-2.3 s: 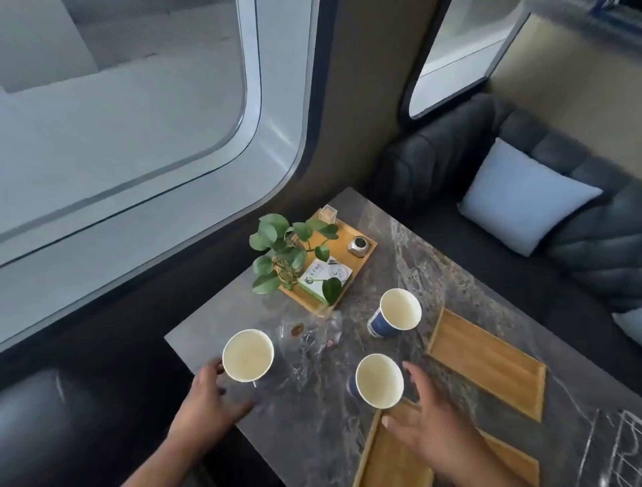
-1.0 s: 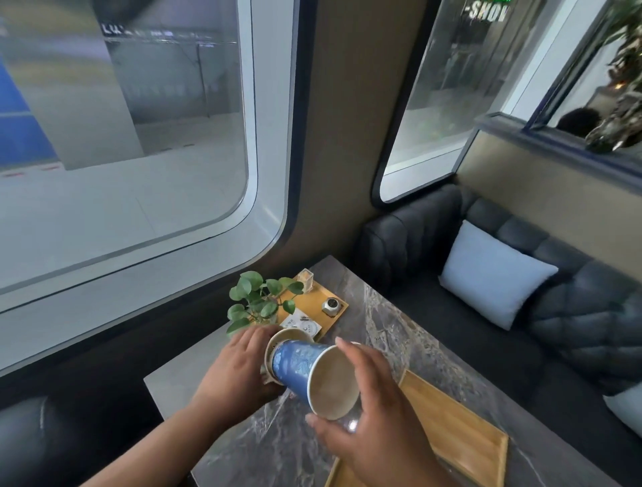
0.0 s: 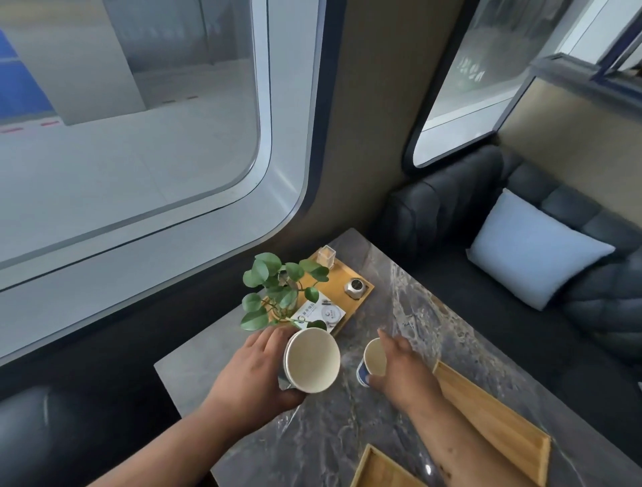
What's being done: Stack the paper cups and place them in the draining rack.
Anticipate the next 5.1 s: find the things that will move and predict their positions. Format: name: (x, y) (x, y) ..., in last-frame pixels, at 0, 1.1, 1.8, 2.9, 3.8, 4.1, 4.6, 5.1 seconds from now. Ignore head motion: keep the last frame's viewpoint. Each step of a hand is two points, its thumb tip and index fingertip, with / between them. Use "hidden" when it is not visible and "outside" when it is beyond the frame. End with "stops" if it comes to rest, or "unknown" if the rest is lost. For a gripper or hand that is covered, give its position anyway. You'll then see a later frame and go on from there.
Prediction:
blue paper cup: (289, 365) (436, 374) (439, 459) outside outside outside outside outside
blue paper cup: (310, 360) (455, 384) (458, 440) outside outside outside outside outside
blue paper cup: (373, 362) outside (475, 436) outside outside outside outside outside
left hand: (312, 392)/(301, 328) (481, 438)/(481, 351) (417, 464)/(413, 400) outside outside outside outside outside
right hand: (366, 373)/(383, 326) outside (451, 465)/(475, 397) outside outside outside outside outside

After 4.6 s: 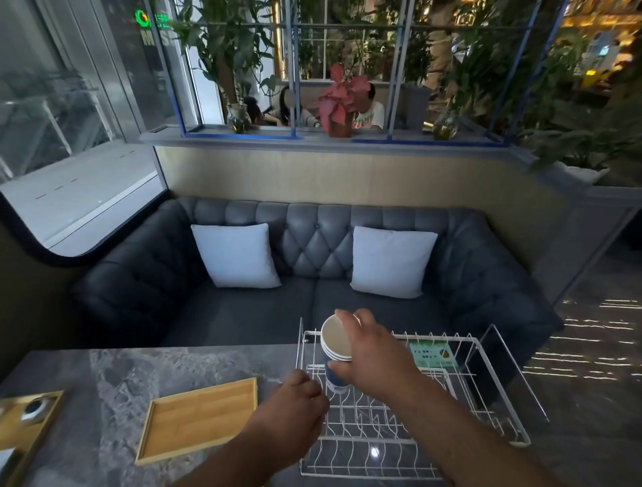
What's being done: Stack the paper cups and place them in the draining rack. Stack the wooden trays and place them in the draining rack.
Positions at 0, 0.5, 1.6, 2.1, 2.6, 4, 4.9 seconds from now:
left hand: (324, 418)/(317, 418) (313, 425)/(320, 398) outside outside outside outside/(230, 475) outside
right hand: (329, 366)/(338, 310) (357, 380)/(372, 323) outside outside outside outside outside

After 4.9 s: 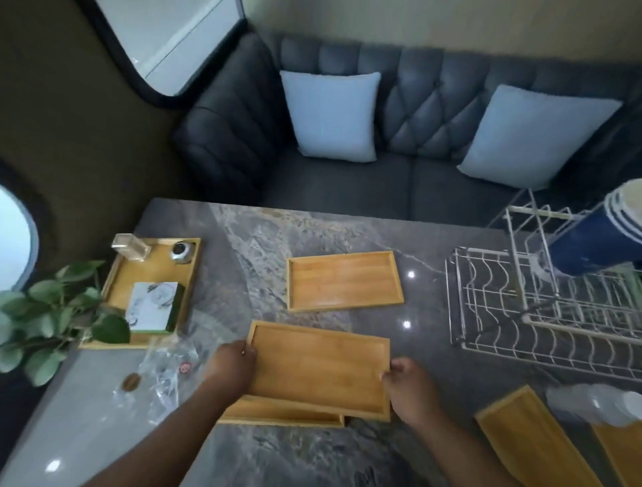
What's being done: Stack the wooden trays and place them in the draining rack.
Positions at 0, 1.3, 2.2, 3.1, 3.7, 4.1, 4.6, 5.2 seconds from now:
wooden tray: (317, 370) (278, 390) (283, 413) (283, 413) hidden hidden hidden hidden
wooden tray: (344, 280) (344, 280) (334, 281) (286, 351) (271, 384) (276, 384) (305, 379) (303, 363)
left hand: (248, 344)/(249, 355) (220, 356)/(216, 345) (292, 294)/(276, 290) (215, 339)/(213, 340) (199, 373)/(202, 365) (207, 376)/(218, 365) (242, 365)/(234, 352) (379, 396)/(368, 370)
right hand: (383, 372)/(383, 371) (336, 375)/(341, 378) (368, 288)/(377, 268) (348, 348)/(351, 359) (333, 375)/(331, 376) (341, 385)/(337, 382) (368, 389)/(368, 392) (472, 459)/(473, 453)

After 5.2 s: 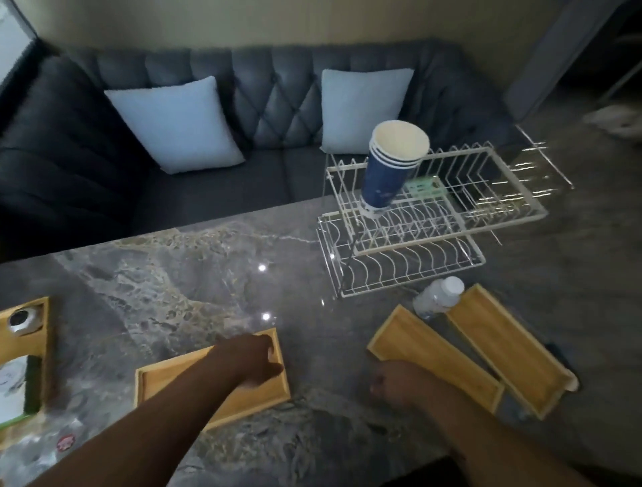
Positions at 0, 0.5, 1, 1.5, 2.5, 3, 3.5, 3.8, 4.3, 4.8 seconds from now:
wooden tray: (437, 356) (432, 371) (433, 375) (401, 369) (221, 382) (221, 382) (222, 362) stops
left hand: (283, 365)/(273, 348) (397, 359)/(384, 339) (415, 343)/(391, 322) (357, 324)/(356, 326) (133, 386)/(135, 387) (146, 393)/(146, 397) (182, 372)/(178, 374) (284, 368)/(275, 363) (437, 383)/(417, 365) (500, 370)/(490, 343)
right hand: (371, 381)/(375, 377) (484, 402)/(486, 395) (495, 408)/(497, 413) (469, 393)/(464, 397) (282, 356)/(279, 355) (271, 357)/(281, 359) (310, 371)/(317, 368) (379, 386)/(378, 372) (503, 403)/(499, 392) (563, 421)/(553, 404)

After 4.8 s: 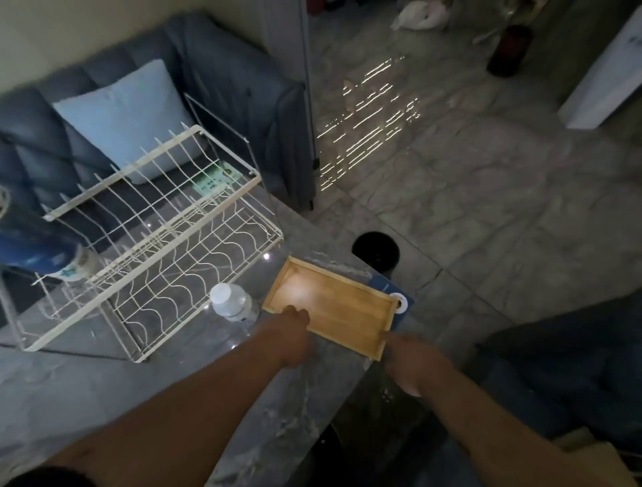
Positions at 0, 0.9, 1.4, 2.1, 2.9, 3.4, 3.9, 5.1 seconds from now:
wooden tray: (331, 306) (363, 337) (288, 388) outside outside outside outside outside
left hand: (310, 345)/(302, 319) (313, 327)/(297, 322) (205, 415)/(199, 413) outside outside outside outside outside
right hand: (384, 356)/(381, 339) (425, 341)/(429, 347) (347, 363)/(353, 365) (108, 456)/(96, 470) outside outside/(74, 481) (70, 480)/(90, 465) outside/(27, 460)

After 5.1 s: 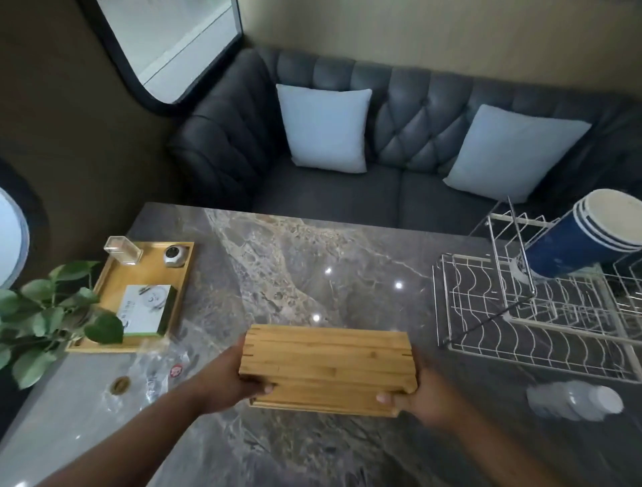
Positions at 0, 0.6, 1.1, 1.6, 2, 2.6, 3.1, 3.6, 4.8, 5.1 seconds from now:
wooden tray: (328, 331) (318, 337) (321, 335) (290, 331) (280, 329) (315, 240) (346, 290) (347, 298) (347, 299) (338, 294)
wooden tray: (328, 340) (317, 347) (319, 346) (288, 341) (279, 338) (313, 244) (346, 301) (346, 311) (346, 311) (338, 305)
wooden tray: (328, 350) (316, 357) (317, 357) (286, 352) (276, 350) (311, 248) (345, 313) (346, 324) (346, 324) (338, 318)
wooden tray: (328, 362) (323, 375) (328, 375) (302, 370) (293, 367) (319, 257) (341, 328) (340, 340) (346, 338) (343, 331)
wooden tray: (327, 384) (313, 381) (315, 381) (282, 376) (273, 373) (318, 337) (344, 353) (344, 357) (343, 357) (336, 355)
left hand: (269, 392)/(266, 336) (261, 374)/(253, 323) (260, 375)/(256, 320) (258, 372)/(255, 324) (260, 372)/(252, 322) (304, 306)/(305, 283) (335, 360)/(319, 316) (335, 368)/(321, 300) (323, 363)/(314, 297) (323, 360)/(311, 296)
right hand: (380, 404)/(390, 352) (361, 395)/(384, 347) (364, 399)/(385, 342) (305, 384)/(301, 326) (302, 377)/(298, 328) (326, 329)/(346, 284) (356, 371)/(369, 310) (356, 378)/(366, 316) (355, 377)/(368, 315) (359, 364)/(364, 287)

